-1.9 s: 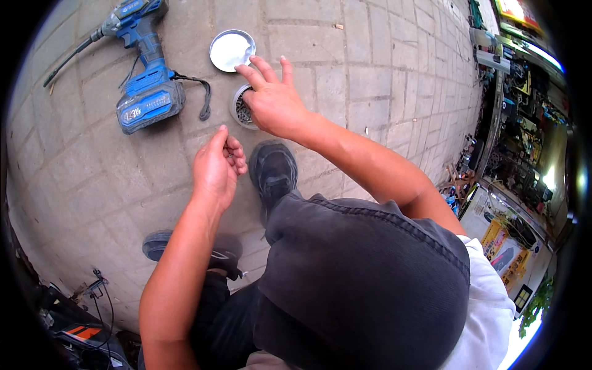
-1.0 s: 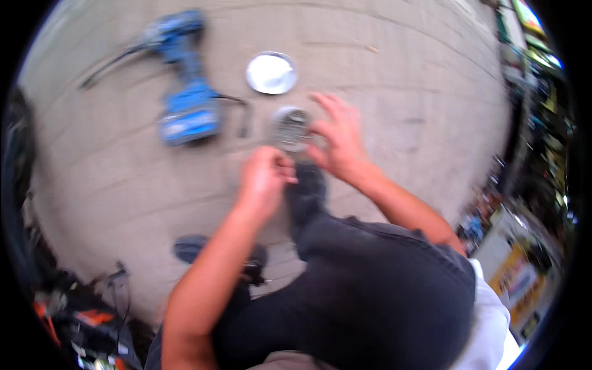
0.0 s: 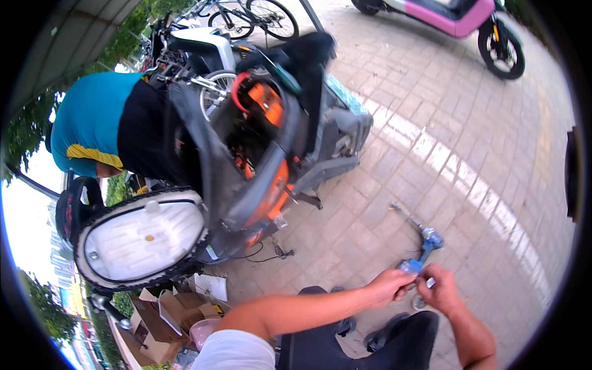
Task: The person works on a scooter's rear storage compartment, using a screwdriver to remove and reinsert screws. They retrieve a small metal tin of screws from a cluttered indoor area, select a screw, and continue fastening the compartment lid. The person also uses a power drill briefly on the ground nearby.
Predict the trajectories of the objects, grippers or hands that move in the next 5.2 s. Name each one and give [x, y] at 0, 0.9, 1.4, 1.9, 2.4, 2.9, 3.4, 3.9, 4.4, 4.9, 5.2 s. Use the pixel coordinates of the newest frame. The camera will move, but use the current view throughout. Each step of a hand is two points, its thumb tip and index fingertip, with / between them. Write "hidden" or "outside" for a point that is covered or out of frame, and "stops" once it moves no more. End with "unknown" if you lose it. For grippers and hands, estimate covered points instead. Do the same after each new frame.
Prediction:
black plastic scooter storage bin: [211, 162] [225, 171] [205, 163] [199, 158] stops
left hand: [412, 274]/[413, 283] [187, 154]/[195, 156] [174, 157]/[182, 153] [171, 157]/[184, 152] stops
right hand: [419, 282]/[420, 279] [181, 87]/[186, 90] [192, 143]/[195, 147] [187, 146]/[187, 151] [188, 145]/[187, 150] [184, 143]/[184, 145] [188, 142]/[187, 144] [187, 140]/[186, 141] [188, 143]/[188, 143] [185, 142]/[186, 144] [186, 143]/[187, 148]

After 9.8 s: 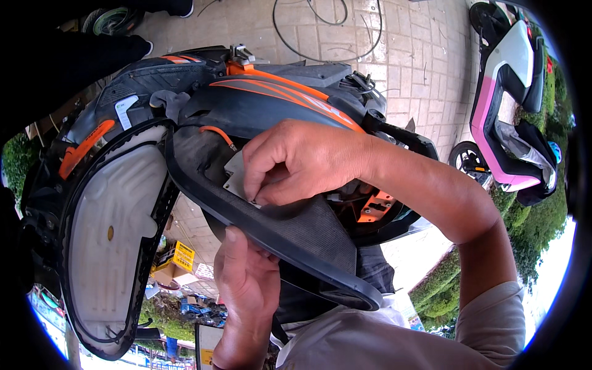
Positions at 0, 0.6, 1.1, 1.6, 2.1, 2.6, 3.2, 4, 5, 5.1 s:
black plastic scooter storage bin: [277, 231] [276, 232] [277, 233] [277, 232] [276, 232] [276, 232] [254, 231] [254, 231] [285, 207] [286, 208]
small metal nut: [253, 202] [253, 202] [253, 202] [252, 202] [254, 202] [265, 196] hidden hidden hidden hidden
left hand: [219, 230]/[253, 209] [217, 231]/[250, 208] [222, 229]/[253, 209] [221, 230]/[253, 208] [216, 231]/[249, 208] [216, 232]/[249, 207] [185, 269]/[224, 239] [181, 305]/[214, 246] [245, 172]/[263, 155] [245, 171]/[264, 155]
right hand: [267, 206]/[254, 198] [268, 205]/[261, 197] [264, 201]/[256, 197] [266, 205]/[256, 196] [270, 203]/[258, 198] [282, 199]/[263, 198] [298, 234]/[289, 222] [266, 278]/[258, 270] [266, 149]/[260, 141] [264, 148]/[260, 139]

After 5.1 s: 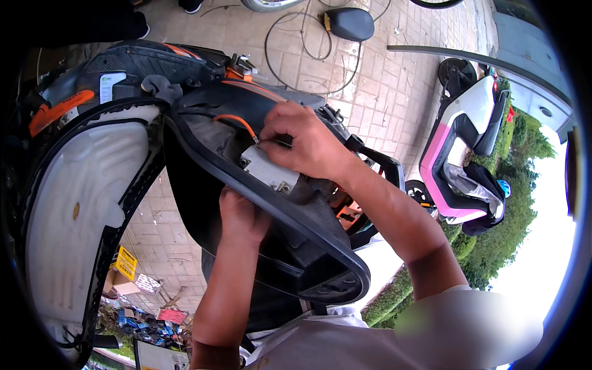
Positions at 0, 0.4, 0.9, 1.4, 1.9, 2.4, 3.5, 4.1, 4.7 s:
left hand: [242, 169]/[257, 158] [242, 168]/[257, 157] [239, 169]/[250, 158] [230, 170]/[242, 157] [225, 169]/[241, 158] [234, 173]/[241, 163] [233, 178]/[243, 164] [230, 177]/[242, 164] [232, 174]/[248, 161]

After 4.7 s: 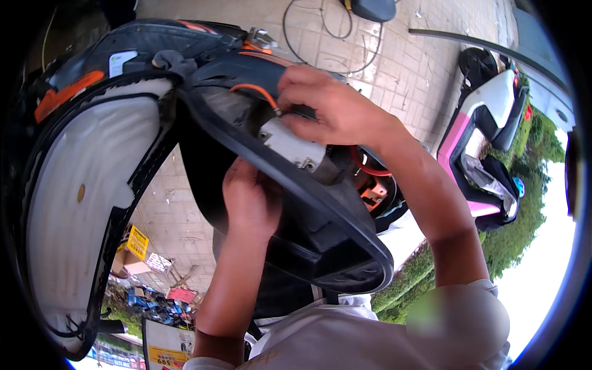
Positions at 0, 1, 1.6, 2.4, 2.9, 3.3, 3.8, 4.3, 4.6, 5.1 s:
black plastic scooter storage bin: [282, 190] [283, 200] [291, 185] [291, 185] [291, 185] [291, 185] [291, 185] [299, 197] [293, 200] [292, 201]
teal-handled screwdriver: hidden [389, 203] [416, 300] [300, 191] [298, 189] [296, 187] [294, 181] [258, 205] [251, 220] hidden
left hand: [248, 151]/[265, 137] [236, 198]/[244, 176] [310, 267]/[321, 240] [294, 210]/[298, 192] [289, 207]/[296, 187] [296, 207]/[287, 186] [284, 210]/[278, 192] [264, 223]/[258, 207] [259, 227]/[254, 211] [258, 229]/[252, 206]
right hand: [288, 121]/[289, 110] [399, 208]/[401, 209] [433, 278]/[422, 273] [309, 161]/[306, 153] [309, 159]/[304, 152] [313, 157]/[304, 148] [362, 239]/[359, 203] [317, 158]/[302, 149] [302, 162]/[293, 156] [298, 165]/[293, 159]

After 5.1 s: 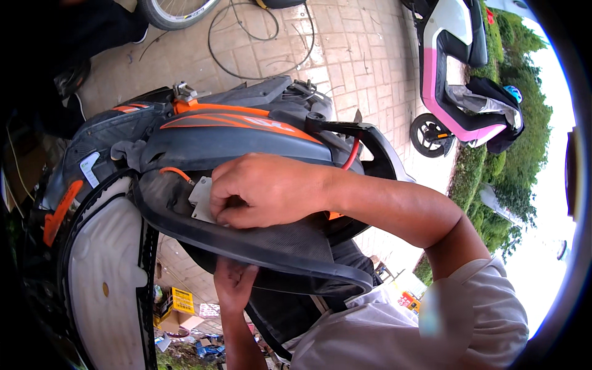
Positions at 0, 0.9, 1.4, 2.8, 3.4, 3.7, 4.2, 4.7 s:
black plastic scooter storage bin: [253, 240] [252, 243] [251, 243] [258, 212] [280, 222] [285, 223] [279, 223] [279, 222]
teal-handled screwdriver: hidden hidden hidden [254, 223] [231, 231] [225, 230] [232, 231] [231, 230]
left hand: [252, 264]/[238, 247] [253, 271]/[241, 252] [259, 267]/[239, 248] [262, 248]/[252, 232] [221, 212]/[224, 188] [218, 216]/[221, 189] [208, 219]/[184, 202] [221, 204]/[201, 173]
right hand: [228, 220]/[225, 214] [231, 217]/[222, 216] [229, 219]/[221, 216] [274, 286]/[271, 248] [237, 251]/[235, 233] [231, 250]/[230, 231] [237, 253]/[241, 233] [245, 246]/[236, 229]

